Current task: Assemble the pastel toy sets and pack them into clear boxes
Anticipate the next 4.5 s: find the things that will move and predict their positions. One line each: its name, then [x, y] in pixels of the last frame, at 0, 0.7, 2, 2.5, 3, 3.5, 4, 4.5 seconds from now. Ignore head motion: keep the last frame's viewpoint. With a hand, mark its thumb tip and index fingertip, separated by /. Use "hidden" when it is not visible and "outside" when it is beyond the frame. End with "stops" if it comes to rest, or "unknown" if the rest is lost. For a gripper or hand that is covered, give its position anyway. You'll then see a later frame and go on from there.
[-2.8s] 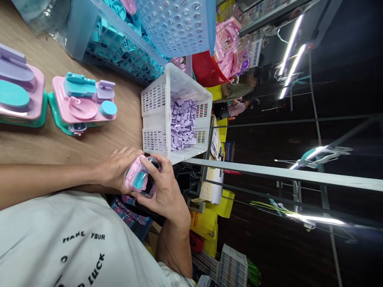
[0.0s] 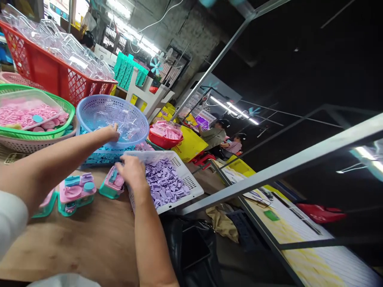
pink and teal toy kitchen set: [77, 194] [77, 194] [91, 212] [99, 218] [113, 235] [118, 242] [116, 244] [115, 245]
clear plastic cover: hidden [123, 135] [117, 241] [130, 239] [120, 227] [121, 241] stops
left hand: [122, 144]/[122, 137] [117, 138]/[118, 137] [103, 199]/[96, 188] [97, 240]/[102, 196] [115, 265]/[127, 214] [120, 270]/[126, 223] [123, 267]/[126, 225] [121, 264]/[124, 228]
right hand: [117, 163]/[119, 160] [130, 134]/[131, 130] [112, 274]/[112, 224] [118, 271]/[128, 212] [113, 253]/[118, 204] [113, 267]/[118, 220] [110, 265]/[115, 220] [110, 268]/[113, 222]

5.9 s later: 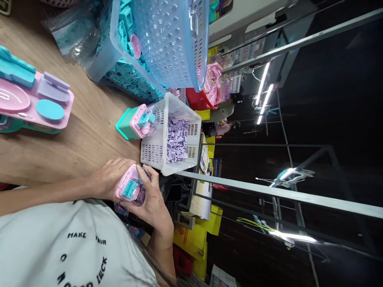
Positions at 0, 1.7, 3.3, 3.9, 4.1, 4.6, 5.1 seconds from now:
pink and teal toy kitchen set: [129, 186] [114, 105] stops
pink and teal toy kitchen set: [35, 96] [35, 96] [35, 96] [35, 96] [35, 96] [80, 158] [100, 175]
clear plastic cover: [138, 189] [128, 101] stops
clear plastic cover: hidden hidden hidden [130, 161] [117, 161] [111, 176] [120, 184]
clear plastic cover: hidden hidden outside [139, 145] stops
left hand: [127, 197]/[138, 171] [98, 91]/[87, 83] unknown
right hand: [122, 203]/[136, 167] outside unknown

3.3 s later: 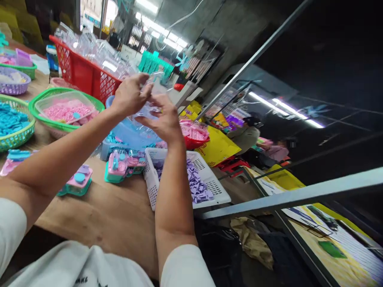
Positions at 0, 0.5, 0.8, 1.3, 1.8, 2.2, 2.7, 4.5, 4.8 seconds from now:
pink and teal toy kitchen set: [77, 181] [77, 181] [77, 181] [96, 207] [106, 222] [118, 223] [119, 220] [120, 212] [118, 212]
clear plastic cover: [150, 100] [132, 206] [124, 211] [117, 224] [109, 219] [101, 213] [103, 207] hidden [117, 214]
clear plastic cover: [153, 89] [140, 192] stops
left hand: [151, 97]/[151, 88] [128, 208]/[136, 197] [97, 173]/[98, 157] [97, 185]/[94, 170] [100, 241]/[109, 192] [122, 249]/[127, 202] [128, 246]/[130, 207] [127, 227]/[130, 201] [127, 230]/[122, 194]
right hand: [131, 122]/[139, 104] [126, 225]/[128, 211] [120, 226]/[126, 206] [115, 249]/[120, 209] unknown

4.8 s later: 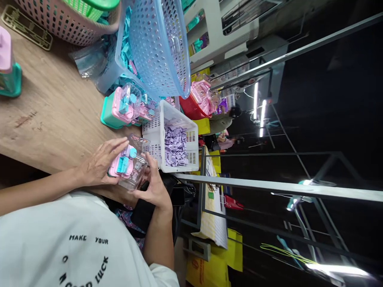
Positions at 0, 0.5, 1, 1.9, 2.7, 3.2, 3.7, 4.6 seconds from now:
pink and teal toy kitchen set: [123, 163] [118, 160] [116, 160] [116, 158] [117, 144] [132, 152] stops
pink and teal toy kitchen set: [8, 64] [8, 64] [8, 64] [8, 64] [8, 64] [8, 64] outside [59, 121]
clear plastic cover: [134, 170] [122, 158] [119, 154] [113, 150] [120, 139] [141, 148] stops
clear plastic cover: [139, 144] [139, 144] [139, 144] [139, 144] [131, 136] [126, 130] [130, 171] [116, 170]
left hand: [123, 176]/[129, 144] [123, 176]/[123, 141] [124, 178]/[124, 143] [122, 180]/[123, 144] [119, 165]/[116, 132] unknown
right hand: [128, 195]/[148, 152] [121, 182]/[131, 135] [117, 184]/[128, 141] [117, 179]/[121, 139] [107, 166]/[130, 126] [142, 136]/[137, 129] [150, 167]/[137, 152] [116, 188]/[127, 161]

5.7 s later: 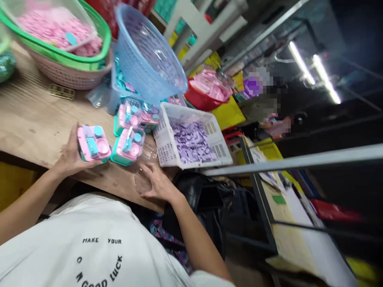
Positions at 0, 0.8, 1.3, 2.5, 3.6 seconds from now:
pink and teal toy kitchen set: hidden [94, 150] [96, 153] [85, 150] [95, 157]
clear plastic cover: [141, 181] [92, 144] [90, 148] [84, 144] [91, 151]
right hand: [142, 198]/[137, 165] [95, 162]/[72, 127] [95, 165]/[72, 129] [82, 167]/[60, 125] [95, 170]/[76, 135]

